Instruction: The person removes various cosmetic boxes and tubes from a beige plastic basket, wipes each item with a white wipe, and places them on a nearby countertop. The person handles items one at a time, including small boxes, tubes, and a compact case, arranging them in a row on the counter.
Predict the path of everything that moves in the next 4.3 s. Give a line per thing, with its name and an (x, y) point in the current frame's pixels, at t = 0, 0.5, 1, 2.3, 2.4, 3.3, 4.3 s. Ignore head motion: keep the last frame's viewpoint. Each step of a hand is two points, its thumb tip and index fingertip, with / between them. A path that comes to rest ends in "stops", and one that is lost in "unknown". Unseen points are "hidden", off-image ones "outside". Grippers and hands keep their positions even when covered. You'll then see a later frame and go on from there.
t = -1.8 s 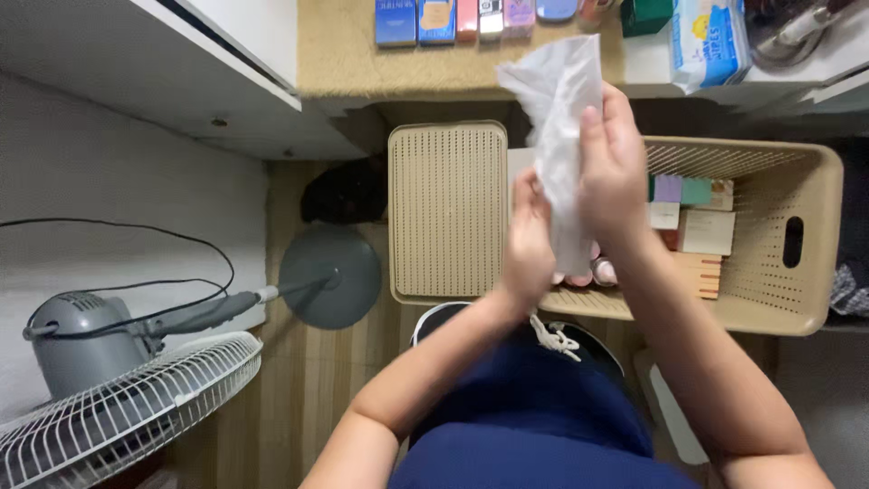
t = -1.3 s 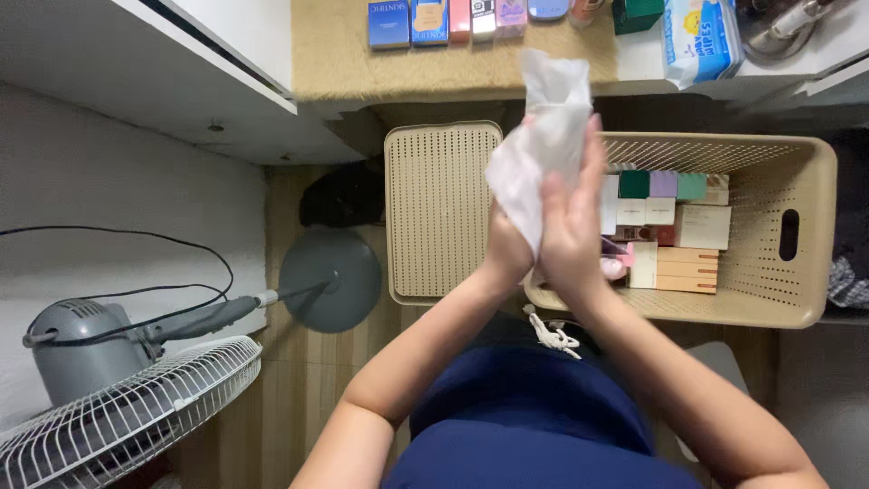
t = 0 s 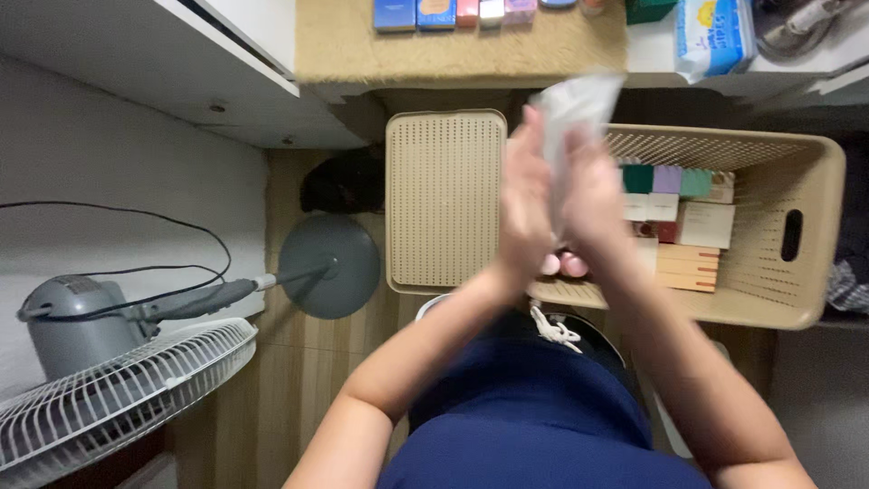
white wet wipe: (573, 115) (554, 144) (559, 154) (568, 138) (552, 156) (594, 83) (513, 83)
tall white cosmetic box: (560, 151) (551, 131) (560, 144) (562, 149) (551, 143) (575, 149) (413, 27)
left hand: (531, 167)/(523, 113) (523, 167)/(524, 109) (529, 164)/(529, 117) (541, 173)/(535, 128) (526, 162)/(523, 114) (560, 181)/(558, 118) (414, 31)/outside
right hand: (574, 140)/(549, 141) (541, 156)/(543, 130) (559, 184)/(559, 160) (586, 157)/(561, 139) (554, 181)/(543, 160) (610, 109)/(561, 125) (527, 62)/(506, 61)

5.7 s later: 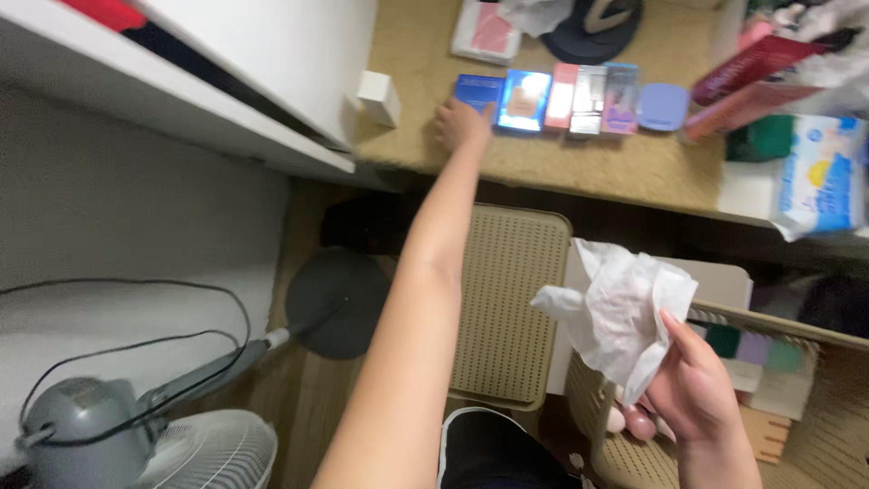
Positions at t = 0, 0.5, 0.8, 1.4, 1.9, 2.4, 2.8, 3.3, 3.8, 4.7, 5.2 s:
white wet wipe: (625, 310) (710, 341) (739, 363) outside outside outside outside outside outside outside outside
plain blue Skintific box: (477, 95) (483, 146) (629, 328) (742, 442) (778, 486) outside outside outside outside outside outside
left hand: (491, 106)/(450, 102) (493, 147)/(476, 140) (588, 313)/(619, 273) (751, 469)/(773, 420) (744, 472)/(743, 437) outside outside/(801, 457) outside outside outside outside
right hand: (668, 314)/(634, 297) (745, 368)/(717, 341) (727, 411)/(725, 357) outside outside outside outside outside/(762, 476) outside outside outside/(825, 463)

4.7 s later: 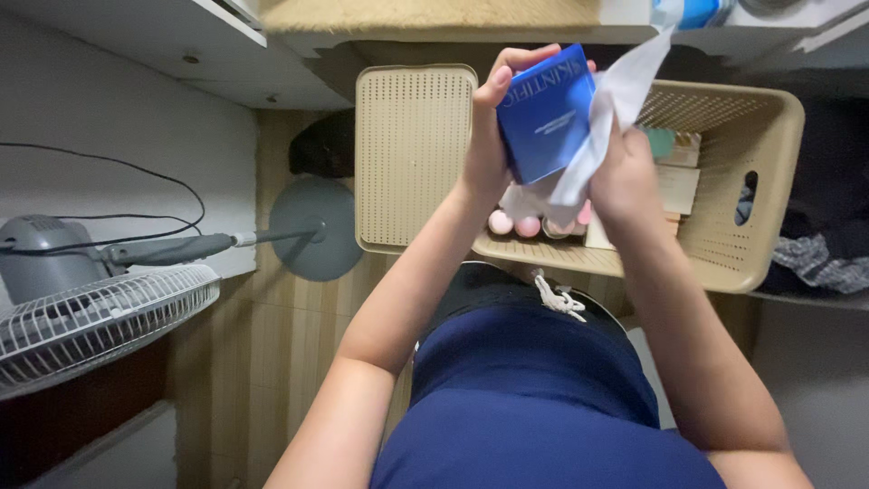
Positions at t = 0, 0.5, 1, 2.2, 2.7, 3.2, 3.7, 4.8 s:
white wet wipe: (611, 115) (609, 120) (597, 75) (688, 166) (725, 106) (584, 111) (513, 118) (450, 65)
plain blue Skintific box: (547, 114) (568, 124) (573, 169) hidden (662, 116) (558, 128) (494, 129) outside
left hand: (501, 70)/(551, 55) (540, 45)/(591, 58) (566, 55)/(598, 28) (655, 107)/(660, 71) (738, 162)/(745, 90) (546, 132)/(542, 76) (465, 178)/(437, 75) outside
right hand: (599, 100)/(565, 123) (634, 65)/(580, 90) (598, 79)/(570, 54) (707, 134)/(651, 131) (736, 114)/(704, 101) (597, 83)/(565, 83) (503, 97)/(494, 101) (477, 22)/(453, 39)

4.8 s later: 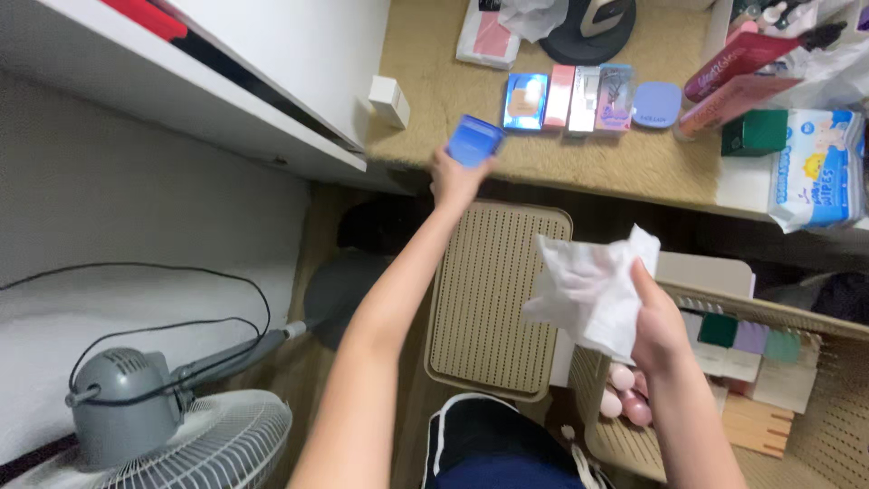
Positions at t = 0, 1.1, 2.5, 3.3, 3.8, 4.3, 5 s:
white wet wipe: (595, 289) (617, 330) (727, 384) outside outside outside outside
plain blue Skintific box: (474, 143) (431, 120) stops
blue box with tan patch: (525, 102) (525, 102) (536, 168) (619, 297) (709, 437) (690, 437) (660, 436)
left hand: (497, 160)/(448, 143) (516, 117)/(493, 117) (528, 186)/(540, 183) (761, 466)/(829, 441) outside/(821, 482) outside outside/(688, 441)
right hand: (636, 264)/(598, 260) (662, 307)/(628, 296) (792, 378)/(742, 342) outside/(856, 483) outside outside outside

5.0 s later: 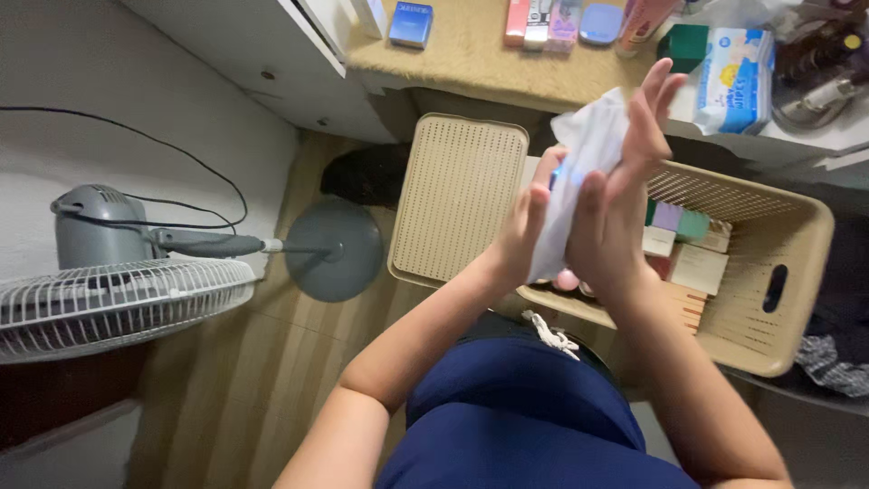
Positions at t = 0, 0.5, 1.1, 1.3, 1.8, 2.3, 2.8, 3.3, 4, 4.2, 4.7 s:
white wet wipe: (581, 163) (489, 139) (494, 95) (525, 113) (550, 129) (569, 135) (466, 122) (554, 49) (513, 76) (544, 76) (504, 32)
blue box with tan patch: (562, 177) (528, 130) (487, 74) (488, 102) (498, 76) (507, 107) (514, 93) (526, 110) (547, 72) (518, 126) (506, 110)
left hand: (535, 190)/(577, 158) (491, 167)/(533, 159) (470, 106)/(488, 72) (493, 126)/(484, 66) (535, 132)/(488, 57) (446, 73)/(535, 67) (489, 81)/(551, 70) (491, 69)/(567, 75) (486, 53)/(562, 49) (483, 76)/(552, 79) (518, 85)/(557, 88)
right hand: (588, 186)/(627, 127) (482, 178)/(503, 115) (491, 121)/(512, 66) (541, 103)/(511, 86) (548, 132)/(521, 124) (593, 111)/(571, 102) (458, 181)/(475, 113) (499, 146)/(573, 57) (476, 180)/(519, 100) (494, 161)/(547, 83) (500, 114)/(531, 44)

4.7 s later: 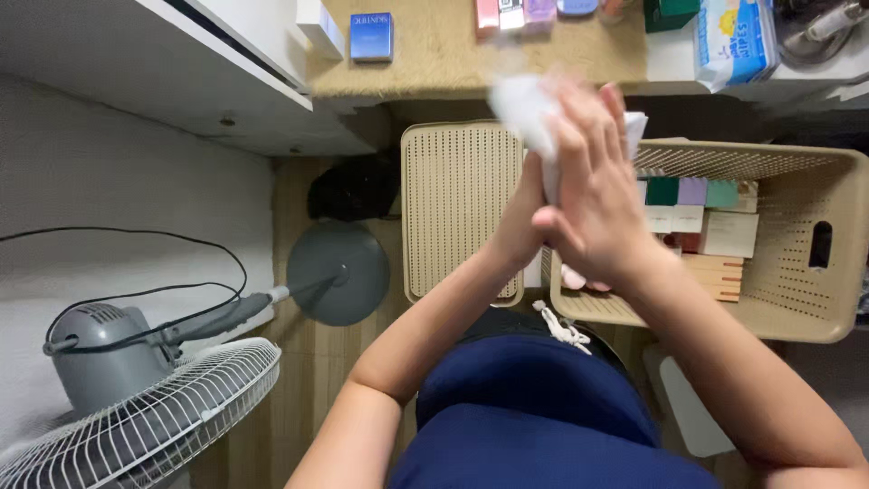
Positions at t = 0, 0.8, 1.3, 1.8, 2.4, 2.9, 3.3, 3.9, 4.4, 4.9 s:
white wet wipe: (532, 115) (547, 108) (648, 71) (618, 76) (600, 225) (575, 197) (560, 185) (549, 181) (553, 182) (565, 184)
blue box with tan patch: (531, 170) (504, 144) (556, 123) (572, 127) (575, 144) (543, 163) (427, 70) (389, 25) (380, 33) (380, 33)
left hand: (544, 149)/(579, 131) (458, 123)/(503, 84) (476, 133)/(520, 96) (533, 139)/(494, 89) (509, 101)/(566, 88) (542, 222)/(542, 128) (433, 116)/(418, 32) (393, 18)/outside (505, 12)/(478, 11) (513, 25)/(491, 44)
right hand: (551, 216)/(559, 114) (513, 210)/(546, 114) (626, 163)/(598, 115) (703, 105)/(572, 82) (602, 144)/(581, 129) (557, 165)/(557, 159) (565, 165)/(557, 158) (566, 160)/(553, 160) (571, 161)/(560, 160) (585, 166)/(571, 162)

